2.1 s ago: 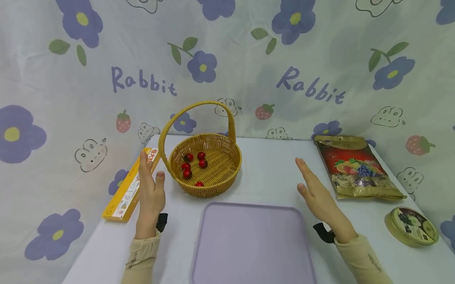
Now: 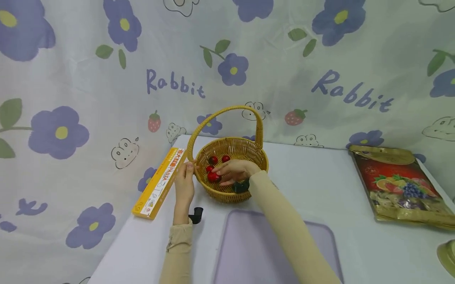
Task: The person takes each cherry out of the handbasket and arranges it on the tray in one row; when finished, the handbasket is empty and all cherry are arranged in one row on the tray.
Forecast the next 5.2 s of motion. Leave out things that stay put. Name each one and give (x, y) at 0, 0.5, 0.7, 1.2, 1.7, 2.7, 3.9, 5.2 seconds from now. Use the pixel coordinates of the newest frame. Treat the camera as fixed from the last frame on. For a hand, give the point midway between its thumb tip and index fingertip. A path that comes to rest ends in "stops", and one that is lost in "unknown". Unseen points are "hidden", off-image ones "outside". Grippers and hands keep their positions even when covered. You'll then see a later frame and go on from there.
red cherry: (214, 177) (234, 172) (245, 180) (252, 216) (247, 217) stops
right hand: (211, 175) (230, 168) (243, 179) (249, 216) (244, 216) (245, 218) (223, 156) (199, 172)

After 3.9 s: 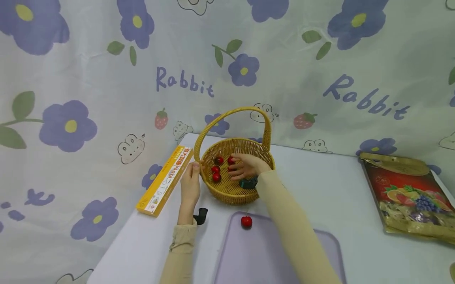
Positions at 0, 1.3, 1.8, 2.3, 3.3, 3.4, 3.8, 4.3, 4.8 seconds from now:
red cherry: (216, 177) (209, 173) (216, 168) (251, 156) (261, 223) (261, 222) (261, 221) stops
right hand: (227, 157) (203, 172) (210, 165) (245, 153) (253, 226) (254, 226) (256, 222) (264, 187) (232, 139)

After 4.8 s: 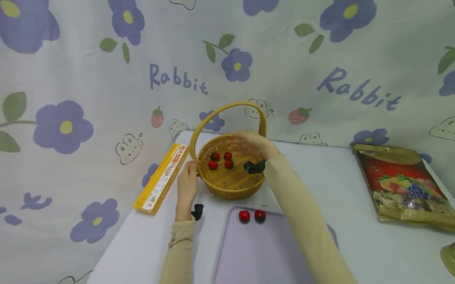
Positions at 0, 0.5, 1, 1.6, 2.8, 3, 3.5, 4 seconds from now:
red cherry: (213, 165) (213, 165) (213, 165) (206, 166) (247, 144) (264, 154) (282, 193) (276, 212)
right hand: (226, 136) (215, 149) (207, 155) (200, 163) (241, 140) (258, 149) (273, 187) (267, 211)

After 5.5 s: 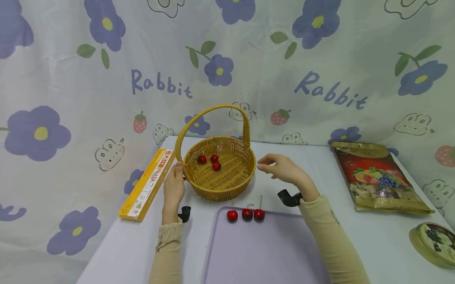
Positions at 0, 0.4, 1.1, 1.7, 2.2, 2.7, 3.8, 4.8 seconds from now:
red cherry: (202, 159) (202, 159) (202, 159) (197, 156) (204, 151) (222, 139) (272, 204) (270, 215)
right hand: (254, 165) (236, 131) (210, 142) (198, 148) (200, 148) (219, 136) (267, 203) (262, 213)

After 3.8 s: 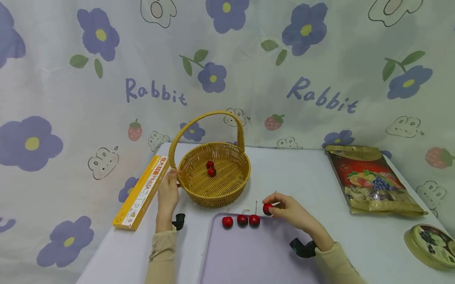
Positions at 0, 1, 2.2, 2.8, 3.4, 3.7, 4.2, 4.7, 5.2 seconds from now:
red cherry: (268, 209) (266, 220) stops
red cherry: (211, 172) (211, 172) (211, 172) (211, 172) (211, 172) (194, 172) (189, 173) (205, 157) (232, 150)
right hand: (263, 209) (258, 219) (250, 170) (226, 141) (210, 154) (197, 157) (181, 169) (198, 155) (226, 148)

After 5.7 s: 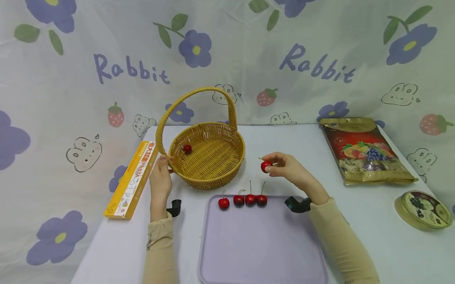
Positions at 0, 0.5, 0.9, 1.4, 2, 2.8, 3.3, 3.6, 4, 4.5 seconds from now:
red cherry: (266, 166) (277, 196) (273, 201) (276, 202) stops
red cherry: (187, 148) (187, 148) (187, 148) (187, 148) (187, 148) (187, 148) (187, 148) (184, 146) (181, 146) (178, 144)
right hand: (260, 165) (270, 197) (268, 203) (271, 199) (249, 141) (199, 127) (190, 135) (184, 138) (179, 140) (174, 141)

